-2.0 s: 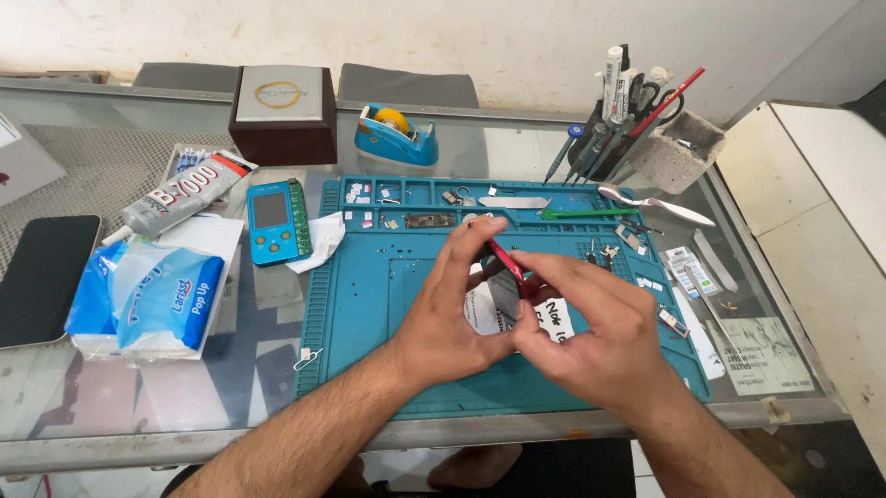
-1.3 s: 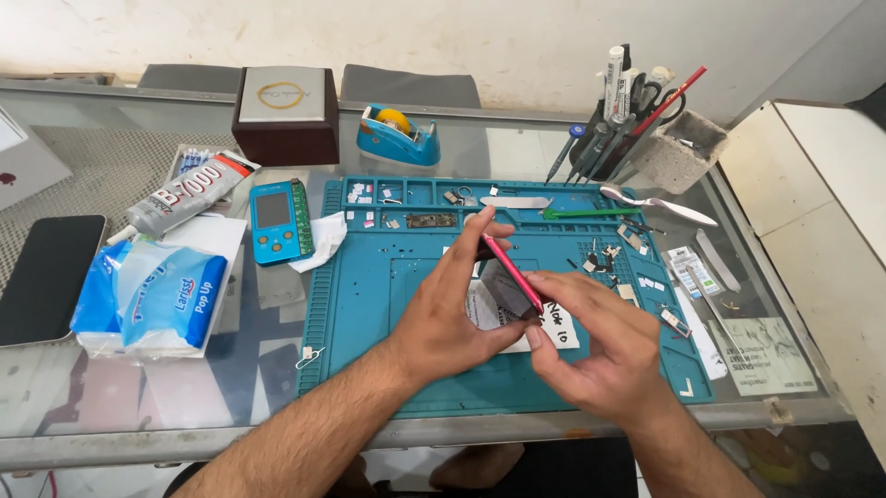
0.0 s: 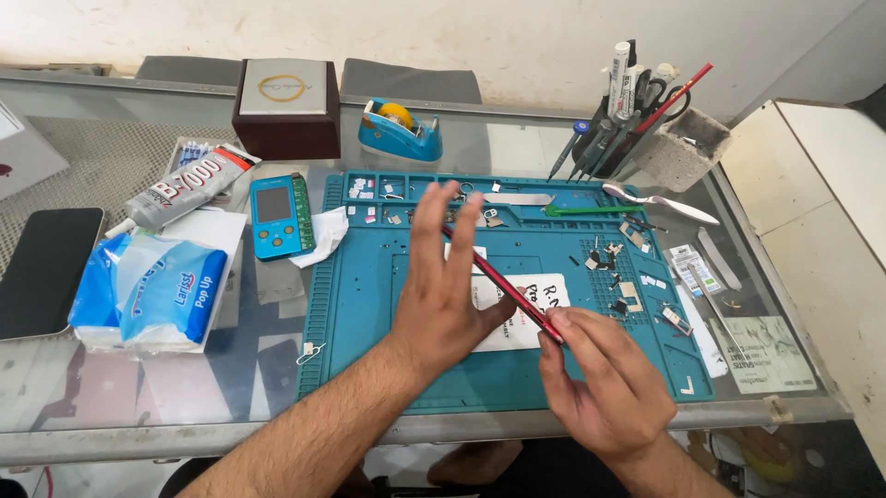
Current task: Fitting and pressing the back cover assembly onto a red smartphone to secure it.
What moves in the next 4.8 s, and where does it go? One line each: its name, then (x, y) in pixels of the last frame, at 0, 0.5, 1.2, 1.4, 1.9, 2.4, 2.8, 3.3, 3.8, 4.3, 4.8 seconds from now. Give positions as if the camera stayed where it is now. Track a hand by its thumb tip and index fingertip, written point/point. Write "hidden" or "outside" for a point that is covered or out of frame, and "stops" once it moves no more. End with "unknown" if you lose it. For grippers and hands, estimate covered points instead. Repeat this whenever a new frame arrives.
red smartphone with back cover: (507, 288) (502, 273) (508, 276) (513, 278) (518, 271) (518, 273) (515, 272) (520, 279) (532, 279) (542, 245) (501, 260)
left hand: (517, 290)/(480, 200) (474, 247)/(467, 187) (521, 294)/(504, 216) (529, 304)/(512, 218) (535, 310)/(520, 227) (538, 313)/(520, 228) (544, 314)/(523, 235) (544, 317)/(527, 241) (545, 319)/(515, 233) (473, 222)/(494, 230) (509, 266)/(465, 176)
right hand: (549, 338)/(555, 320) (541, 345)/(552, 324) (540, 323)/(526, 304) (554, 326)/(539, 294) (549, 318)/(542, 294) (545, 295)/(540, 271) (547, 293)/(536, 278) (556, 286)/(542, 283) (525, 288)/(529, 259) (564, 273)/(580, 249) (531, 336)/(521, 271)

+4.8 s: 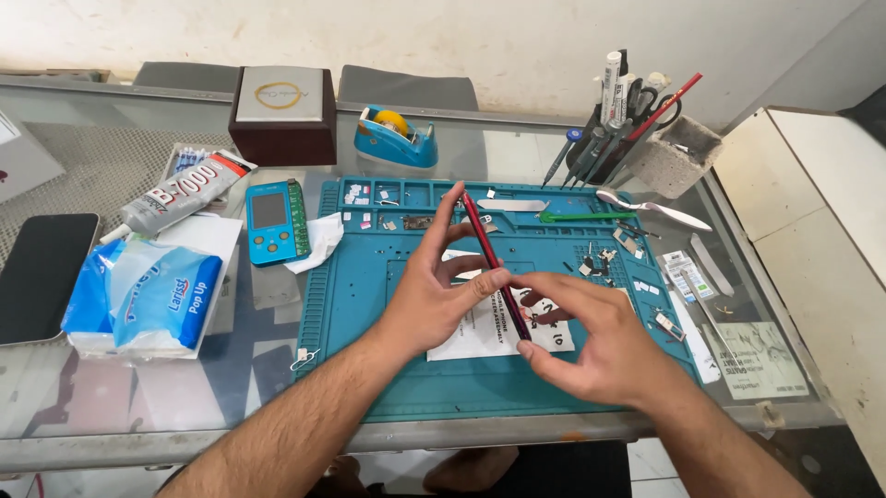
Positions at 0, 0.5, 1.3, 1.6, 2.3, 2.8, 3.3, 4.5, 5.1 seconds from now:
red smartphone with back cover: (494, 267) (501, 253) (506, 256) (501, 248) (491, 255) (495, 264) (515, 281) (510, 290) (507, 269)
left hand: (502, 274)/(459, 183) (522, 297)/(483, 192) (529, 309)/(492, 200) (523, 302)/(490, 201) (523, 314)/(491, 216) (523, 319)/(504, 231) (534, 329)/(531, 258) (538, 329)/(496, 235) (530, 315)/(487, 213)
right hand: (524, 343)/(514, 278) (536, 320)/(516, 267) (536, 307)/(525, 252) (521, 272)/(509, 219) (520, 265)/(497, 232) (537, 267)/(516, 258) (556, 297)/(548, 287) (514, 262)/(527, 270) (549, 290)/(526, 254)

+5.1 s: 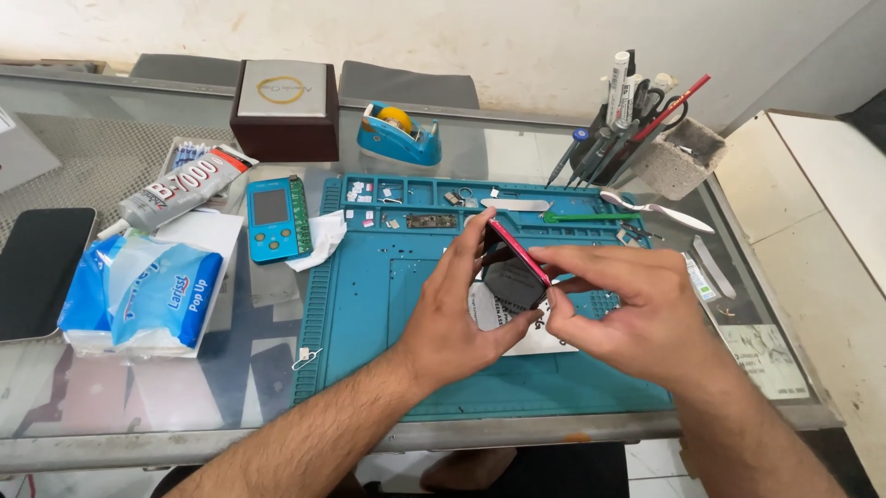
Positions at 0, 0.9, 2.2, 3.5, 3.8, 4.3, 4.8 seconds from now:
red smartphone with back cover: (514, 268) (517, 271) (402, 284) (491, 282) (489, 305) (474, 328) (507, 243)
left hand: (536, 315)/(494, 211) (526, 305)/(505, 229) (358, 227)/(386, 226) (472, 226)/(471, 203) (483, 221)/(521, 241) (502, 249)/(527, 306) (448, 256)/(505, 230)
right hand: (556, 290)/(534, 253) (513, 280)/(501, 231) (445, 354)/(435, 325) (525, 361)/(521, 318) (524, 356)/(488, 268) (510, 336)/(485, 256) (526, 312)/(532, 239)

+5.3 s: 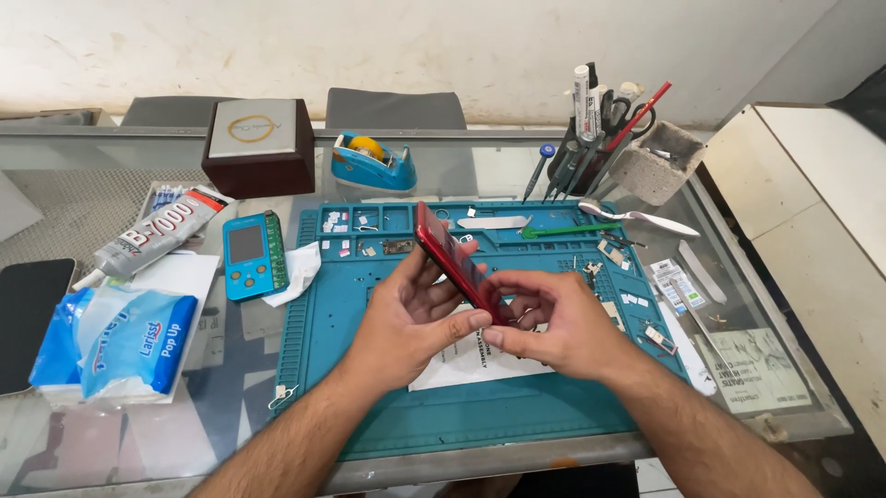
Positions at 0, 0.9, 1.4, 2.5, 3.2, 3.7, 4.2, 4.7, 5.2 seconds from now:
red smartphone with back cover: (455, 268) (461, 275) (461, 279) (459, 281) (463, 285) (466, 288) (467, 283) (460, 275) (464, 274)
left hand: (493, 325)/(458, 232) (488, 330)/(448, 225) (487, 333)/(448, 225) (484, 341)/(454, 230) (477, 349)/(458, 235) (477, 355)/(458, 231) (470, 347)/(434, 224) (465, 303)/(439, 233) (464, 308)/(442, 231)
right hand: (490, 337)/(486, 286) (494, 336)/(485, 283) (498, 336)/(480, 277) (500, 345)/(482, 277) (507, 354)/(483, 278) (507, 360)/(484, 279) (504, 354)/(468, 299) (512, 293)/(473, 332) (508, 300)/(471, 321)

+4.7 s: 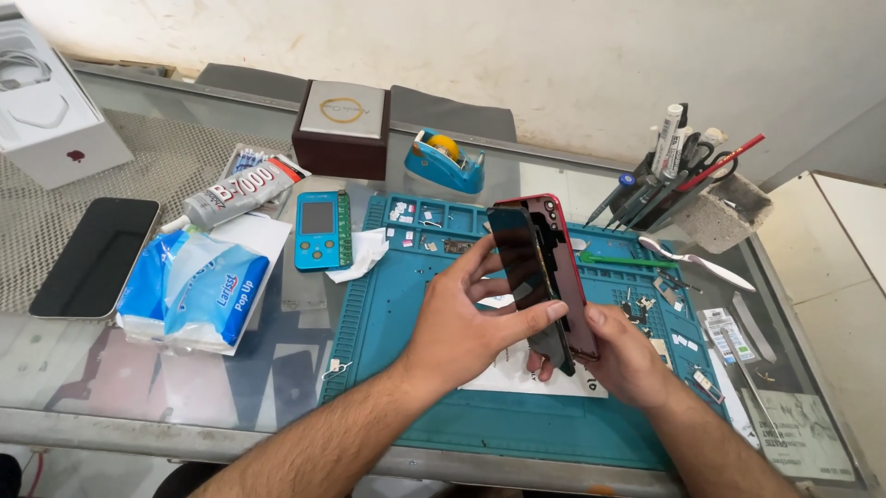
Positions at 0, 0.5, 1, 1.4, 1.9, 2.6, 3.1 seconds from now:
left hand: (558, 307)/(528, 237) (554, 312)/(534, 236) (548, 347)/(551, 239) (551, 344)/(562, 256) (546, 347)/(549, 236) (550, 341)/(547, 233) (551, 341)/(545, 233)
right hand: (587, 308)/(531, 340) (586, 313)/(533, 329) (579, 355)/(548, 291) (569, 357)/(545, 291) (571, 357)/(541, 293) (573, 355)/(540, 298) (570, 349)/(542, 294)

